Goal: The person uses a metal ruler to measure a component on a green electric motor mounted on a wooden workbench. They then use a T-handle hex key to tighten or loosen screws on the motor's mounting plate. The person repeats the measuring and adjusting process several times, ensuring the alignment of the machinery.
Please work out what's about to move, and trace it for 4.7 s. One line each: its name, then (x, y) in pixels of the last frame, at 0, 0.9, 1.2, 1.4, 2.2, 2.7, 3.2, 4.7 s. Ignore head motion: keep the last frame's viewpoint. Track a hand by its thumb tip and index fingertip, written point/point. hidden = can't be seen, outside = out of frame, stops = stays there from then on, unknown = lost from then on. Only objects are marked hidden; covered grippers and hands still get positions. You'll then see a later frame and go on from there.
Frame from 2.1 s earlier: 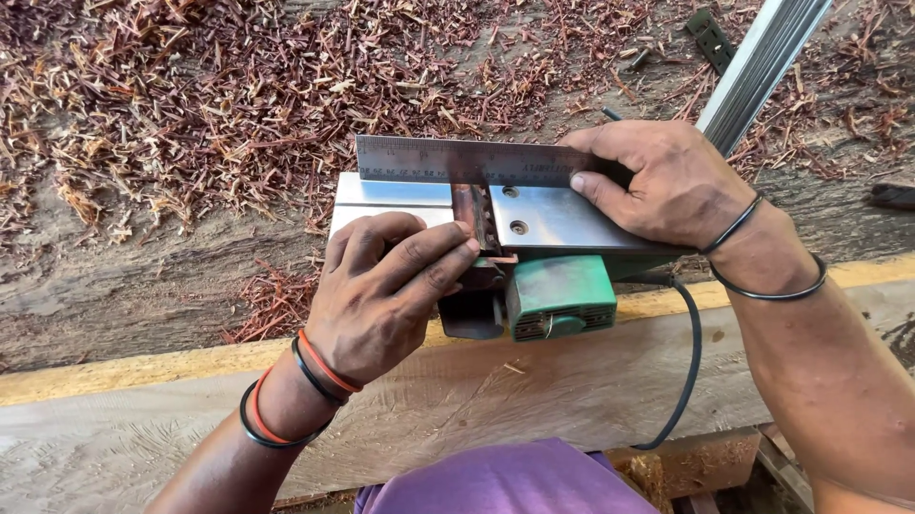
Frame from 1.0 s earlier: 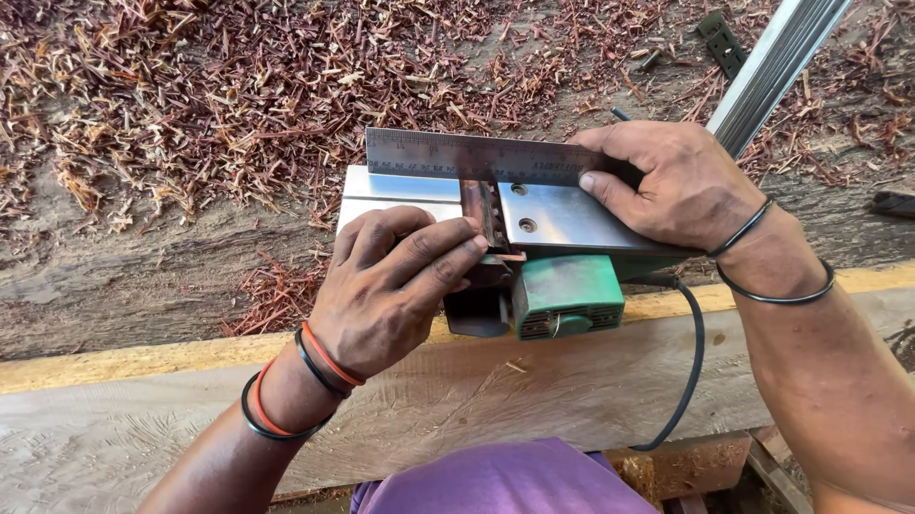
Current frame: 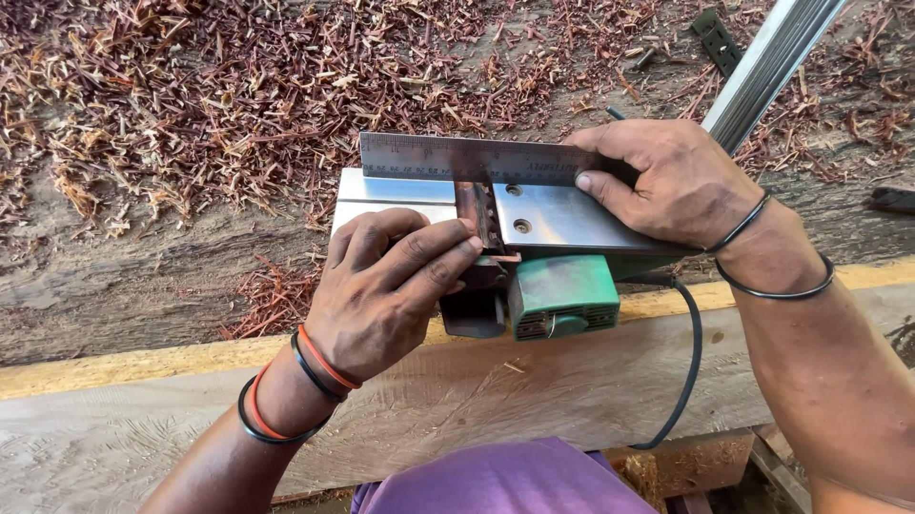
metal try square ruler: (526, 163) (528, 163) (526, 163) (526, 163) (527, 164) (528, 164) (529, 164) (530, 195)
right hand: (582, 183)/(566, 152) (583, 183)/(561, 151) (582, 182)/(560, 151) (581, 182)/(562, 150) (580, 184)/(561, 149) (580, 184)/(564, 151) (580, 185)/(561, 152) (598, 222)/(578, 181)

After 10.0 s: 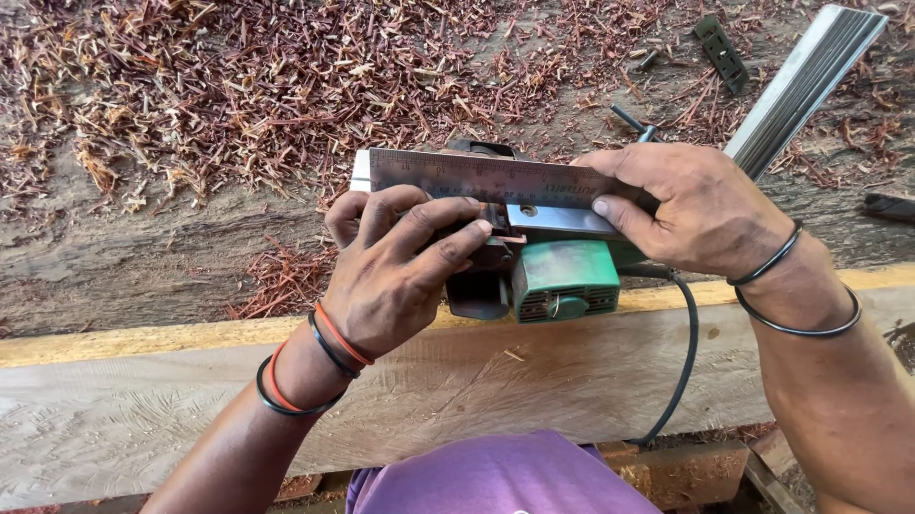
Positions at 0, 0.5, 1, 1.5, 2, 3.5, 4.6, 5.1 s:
metal try square ruler: (536, 183) (540, 184) (721, 85) (825, 100) (797, 97) stops
T-handle wrench: (645, 136) (645, 136) (645, 136) (645, 136) (638, 159) (485, 128) (499, 143) (506, 159)
green electric planer: (519, 236) (522, 236) (536, 236) (539, 236) (528, 239) (519, 233) stops
left hand: (458, 260)/(485, 229) (461, 259)/(487, 228) (470, 269)/(482, 233) (472, 270)/(481, 220) (444, 268)/(503, 239) (443, 279)/(490, 231) (454, 284)/(493, 237) (452, 278)/(494, 231)
right hand: (602, 206)/(578, 163) (600, 209)/(581, 165) (732, 163)/(741, 147) (788, 148)/(806, 135) (633, 142)/(656, 140) (521, 134)/(515, 131) (569, 139)/(526, 139) (549, 172)/(530, 161)

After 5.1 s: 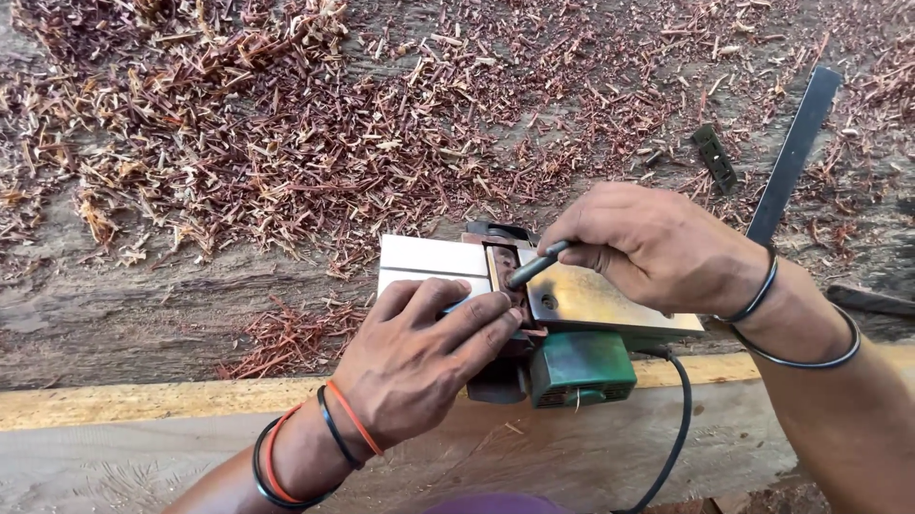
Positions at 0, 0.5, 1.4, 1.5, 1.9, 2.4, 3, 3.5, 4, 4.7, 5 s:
T-handle wrench: (543, 263) (537, 265) (547, 290) (545, 292) (548, 289) (539, 276) (651, 233) (646, 261) stops
slotted metal planer blade: (713, 157) (713, 157) (713, 157) (713, 157) (713, 157) (713, 157) (713, 157) (713, 157) (685, 161) stops
green electric planer: (542, 317) (539, 319) (543, 319) (541, 319) (539, 324) (542, 342) (566, 384) (560, 351) (556, 334) (551, 328) (549, 329)
left hand: (471, 356)/(514, 312) (471, 356)/(515, 313) (473, 350)/(509, 319) (480, 351)/(509, 321) (479, 348)/(503, 322) (475, 357)/(519, 320) (494, 361)/(532, 331) (481, 359)/(523, 319) (479, 357)/(510, 308) (482, 350)/(494, 313) (480, 349)/(495, 309)
right hand: (569, 260)/(551, 248) (566, 250)/(544, 231) (562, 281)/(555, 267) (561, 278)/(549, 270) (552, 263)/(577, 282) (550, 274)/(544, 241) (652, 264)/(650, 254) (675, 229)/(687, 220) (665, 189)/(677, 177) (677, 171)/(698, 159) (670, 178)/(698, 161)

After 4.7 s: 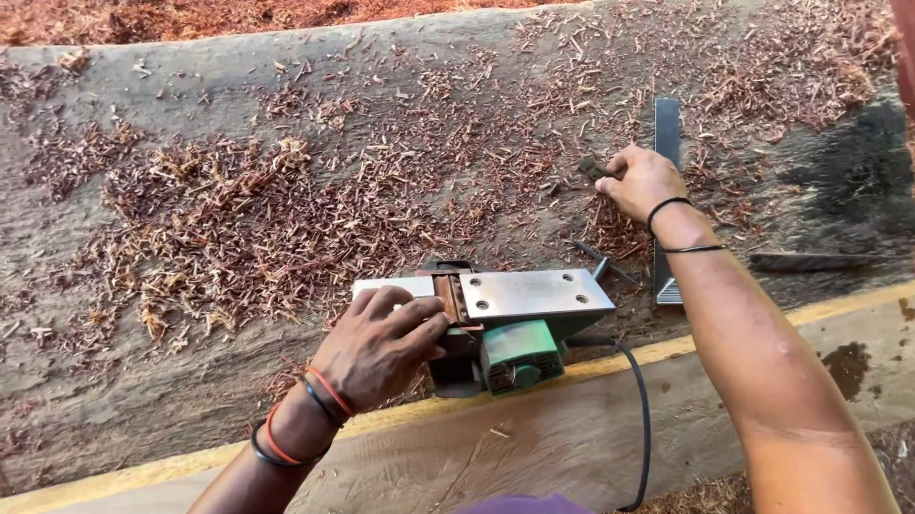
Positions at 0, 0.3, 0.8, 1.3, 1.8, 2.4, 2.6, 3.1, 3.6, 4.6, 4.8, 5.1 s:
slotted metal planer blade: (599, 174) (599, 178) (497, 345) outside outside outside outside outside (445, 513) outside outside (579, 460)
green electric planer: (490, 323) (489, 324) (496, 451) (496, 451) (496, 451) (496, 451) (496, 451) (496, 451) (496, 451) (496, 451) (496, 451) (487, 430)
left hand: (441, 354)/(444, 321) (441, 354)/(446, 318) (489, 393)/(470, 335) outside outside outside outside outside outside/(363, 480) outside outside (468, 466)/(435, 415)
right hand: (598, 185)/(614, 172) (594, 192)/(614, 174) (550, 351)/(549, 301) outside (508, 482)/(490, 435) outside outside outside outside outside outside outside/(596, 407)

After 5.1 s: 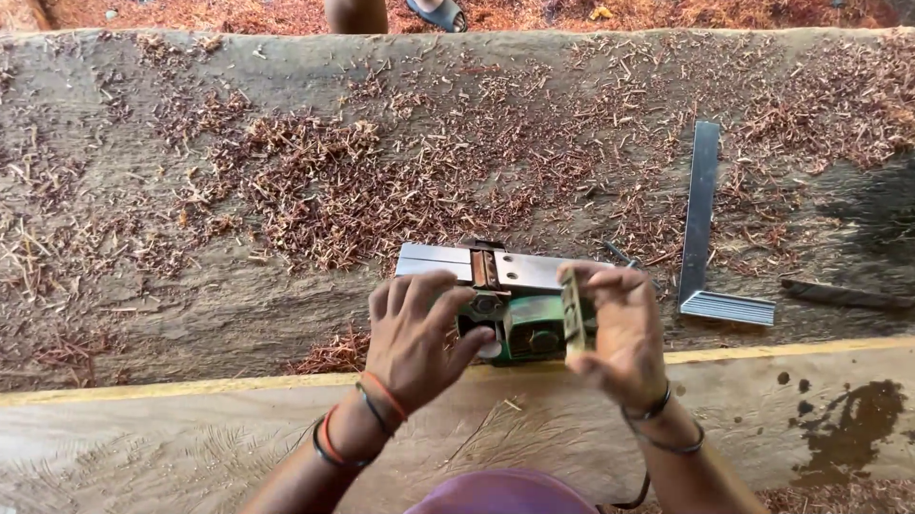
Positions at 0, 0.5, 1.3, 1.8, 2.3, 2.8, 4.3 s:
slotted metal planer blade: (576, 313) (577, 262) (573, 263) (572, 268) (578, 268) (549, 254) (536, 255)
left hand: (488, 332)/(467, 291) (516, 346)/(479, 256) (493, 404)/(487, 270) (477, 392)/(480, 268) (375, 261)/(381, 206) (478, 335)/(491, 294) (487, 297)/(471, 269)
right hand: (570, 356)/(595, 281) (576, 300)/(602, 238) (570, 302)/(596, 240) (571, 306)/(595, 240) (585, 301)/(596, 239) (557, 279)/(560, 223) (544, 284)/(545, 222)

